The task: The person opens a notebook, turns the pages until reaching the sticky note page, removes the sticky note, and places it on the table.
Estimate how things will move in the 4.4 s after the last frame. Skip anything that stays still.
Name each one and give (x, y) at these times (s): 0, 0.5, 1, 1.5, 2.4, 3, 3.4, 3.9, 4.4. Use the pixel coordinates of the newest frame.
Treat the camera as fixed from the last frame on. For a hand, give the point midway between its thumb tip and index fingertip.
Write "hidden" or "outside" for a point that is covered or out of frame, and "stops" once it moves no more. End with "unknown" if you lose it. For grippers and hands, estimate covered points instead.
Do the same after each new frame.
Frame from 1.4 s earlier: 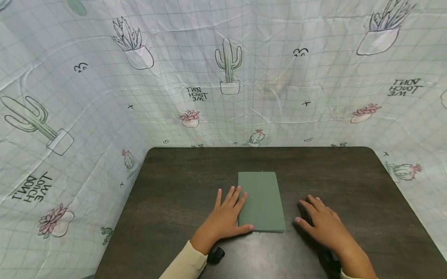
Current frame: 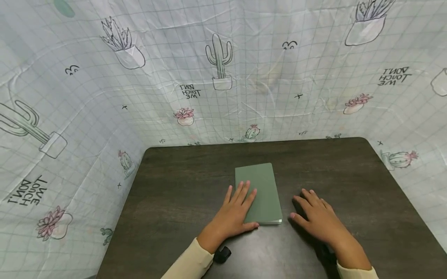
green-covered notebook: hidden hidden hidden (256, 192) (255, 192) (253, 193) (250, 192) (245, 190) (241, 190)
right hand: (295, 207) (289, 204) (279, 203) stops

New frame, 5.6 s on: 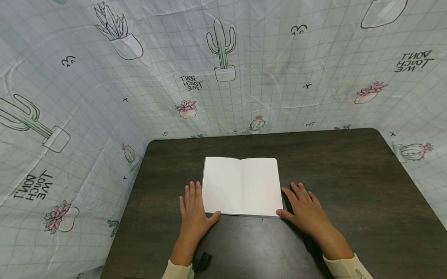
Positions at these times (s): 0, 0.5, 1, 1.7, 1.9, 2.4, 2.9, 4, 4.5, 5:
left hand: (212, 197) (217, 197) (226, 196) (248, 200) (251, 201) (252, 203) (252, 202) (250, 201) stops

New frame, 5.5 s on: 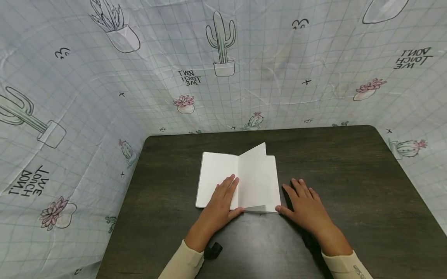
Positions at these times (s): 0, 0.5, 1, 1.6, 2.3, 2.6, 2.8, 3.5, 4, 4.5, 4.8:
left hand: (245, 194) (238, 193) (225, 189) (214, 186) (215, 187) (219, 188) (222, 189) (243, 191) (250, 195) (248, 195) (246, 194)

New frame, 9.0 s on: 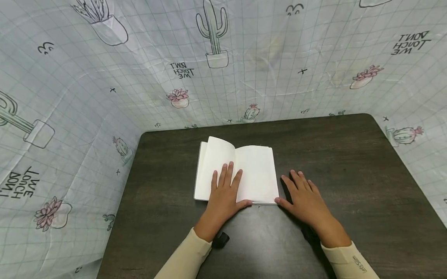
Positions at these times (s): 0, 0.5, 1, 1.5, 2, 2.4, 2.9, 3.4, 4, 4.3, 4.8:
left hand: (249, 186) (247, 186) (243, 184) (238, 182) (231, 181) (225, 181) (221, 181) (214, 182) (220, 180) (233, 176) (249, 179)

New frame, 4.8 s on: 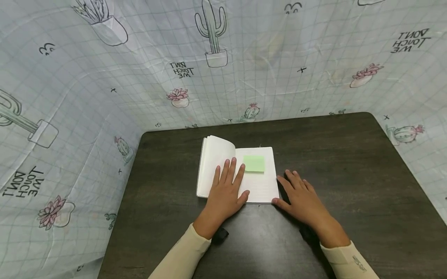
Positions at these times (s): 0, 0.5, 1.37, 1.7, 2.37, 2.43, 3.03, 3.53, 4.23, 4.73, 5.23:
light green sticky note: (254, 164) (254, 164) (254, 164) (254, 164) (250, 165) (250, 165) (251, 161) (251, 158) (254, 159) (278, 151) (288, 159)
right hand: (279, 189) (275, 193) (275, 189) (274, 180) (260, 171) (260, 170) (263, 164) (265, 162) (271, 160) (292, 153) (303, 158)

